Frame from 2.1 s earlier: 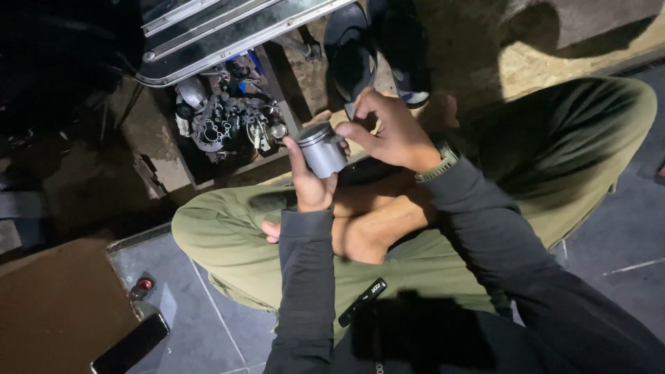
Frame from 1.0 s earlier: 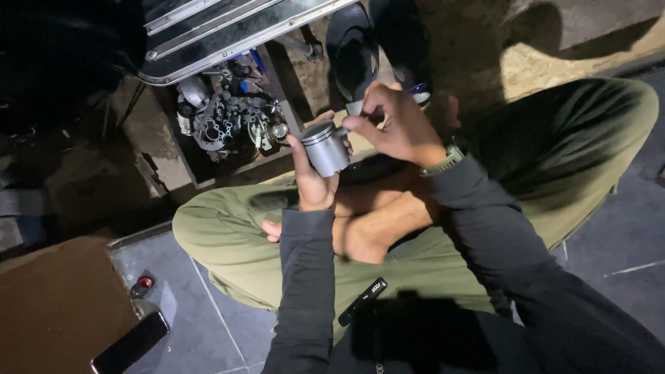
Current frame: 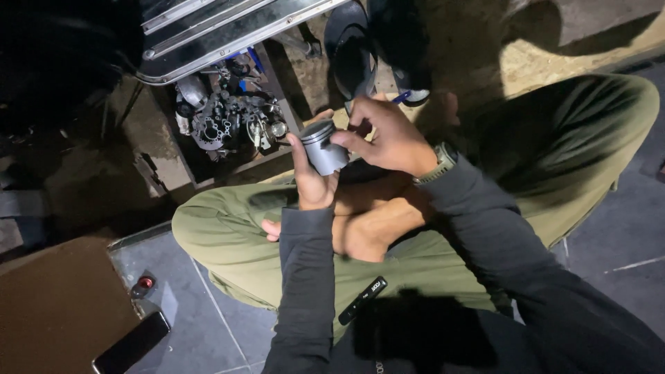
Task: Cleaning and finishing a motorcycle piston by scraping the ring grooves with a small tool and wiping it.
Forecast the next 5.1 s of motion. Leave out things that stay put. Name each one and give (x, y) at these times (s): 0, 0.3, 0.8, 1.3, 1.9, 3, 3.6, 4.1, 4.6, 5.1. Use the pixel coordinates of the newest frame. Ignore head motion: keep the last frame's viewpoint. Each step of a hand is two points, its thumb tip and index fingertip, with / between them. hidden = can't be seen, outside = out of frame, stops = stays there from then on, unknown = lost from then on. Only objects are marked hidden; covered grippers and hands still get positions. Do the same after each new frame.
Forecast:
blue-handled scraping blade: (378, 108) (377, 105) (375, 109) (380, 99) (381, 100) (383, 97) (384, 94) (378, 94) (382, 96) (387, 94)
left hand: (283, 139)/(324, 113) (287, 138)/(328, 113) (288, 136)/(323, 110) (294, 135)/(324, 109) (288, 138)/(321, 109) (287, 142)/(323, 111) (287, 142)/(325, 112) (289, 144)/(323, 111) (293, 144)/(313, 107) (332, 155)/(312, 107)
right hand: (335, 138)/(359, 123) (339, 133)/(362, 124) (331, 141)/(353, 128) (340, 128)/(362, 118) (338, 132)/(364, 118) (344, 126)/(367, 120) (343, 130)/(365, 116) (338, 141)/(361, 124) (339, 134)/(362, 121) (341, 132)/(368, 118)

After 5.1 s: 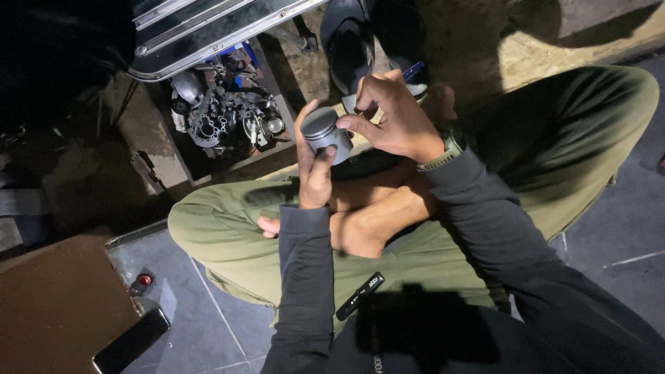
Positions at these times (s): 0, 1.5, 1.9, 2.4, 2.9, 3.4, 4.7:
left hand: (328, 150)/(309, 102) (345, 139)/(306, 104) (347, 139)/(303, 105) (334, 146)/(301, 107) (338, 146)/(308, 106) (343, 142)/(302, 111) (342, 140)/(299, 112)

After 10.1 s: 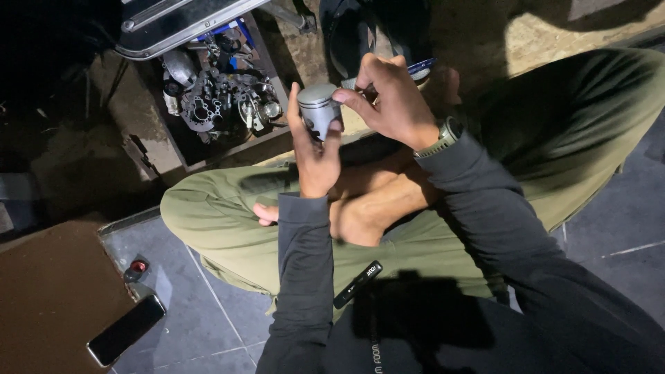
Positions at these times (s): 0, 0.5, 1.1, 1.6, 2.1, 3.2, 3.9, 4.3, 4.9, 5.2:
left hand: (334, 129)/(295, 88) (339, 126)/(293, 91) (346, 122)/(293, 88) (330, 126)/(293, 89) (344, 122)/(293, 89) (344, 124)/(295, 93) (320, 120)/(295, 87) (319, 119)/(297, 90) (326, 118)/(298, 87) (332, 127)/(297, 90)

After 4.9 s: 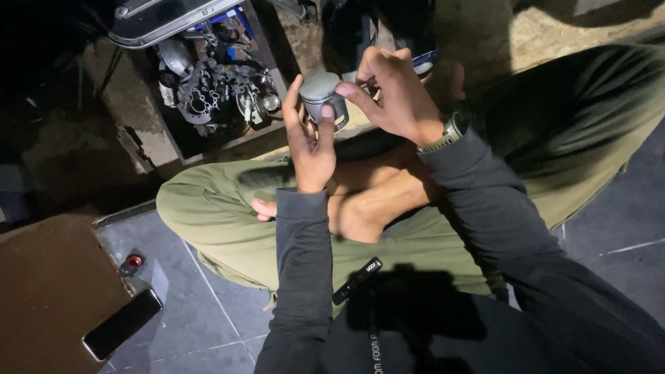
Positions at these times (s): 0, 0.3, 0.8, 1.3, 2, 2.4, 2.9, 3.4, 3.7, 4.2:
left hand: (329, 112)/(300, 79) (334, 120)/(299, 82) (341, 118)/(297, 86) (343, 114)/(294, 77) (325, 112)/(291, 81) (329, 116)/(289, 86) (333, 124)/(291, 85) (341, 120)/(296, 83) (343, 117)/(298, 84) (347, 114)/(298, 84)

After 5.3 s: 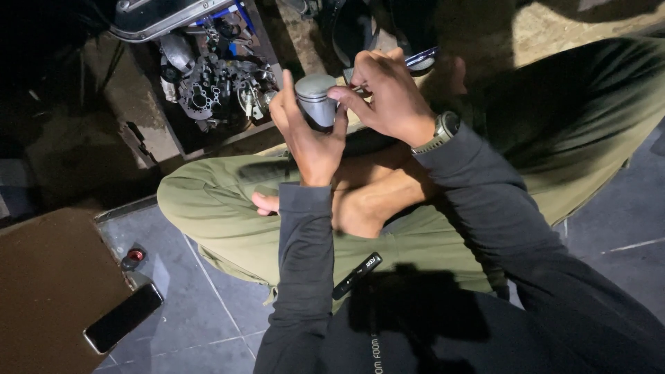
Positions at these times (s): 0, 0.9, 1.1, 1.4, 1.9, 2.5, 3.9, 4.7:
left hand: (342, 110)/(286, 76) (325, 112)/(294, 82) (325, 111)/(286, 75) (326, 113)/(294, 76) (325, 113)/(293, 77) (331, 109)/(293, 76) (340, 109)/(297, 73) (331, 107)/(312, 72)
right hand: (332, 95)/(357, 87) (331, 97)/(357, 87) (330, 99)/(358, 87) (332, 96)/(359, 85) (332, 99)/(360, 87) (332, 94)/(360, 84) (327, 98)/(354, 90) (356, 82)/(375, 75)

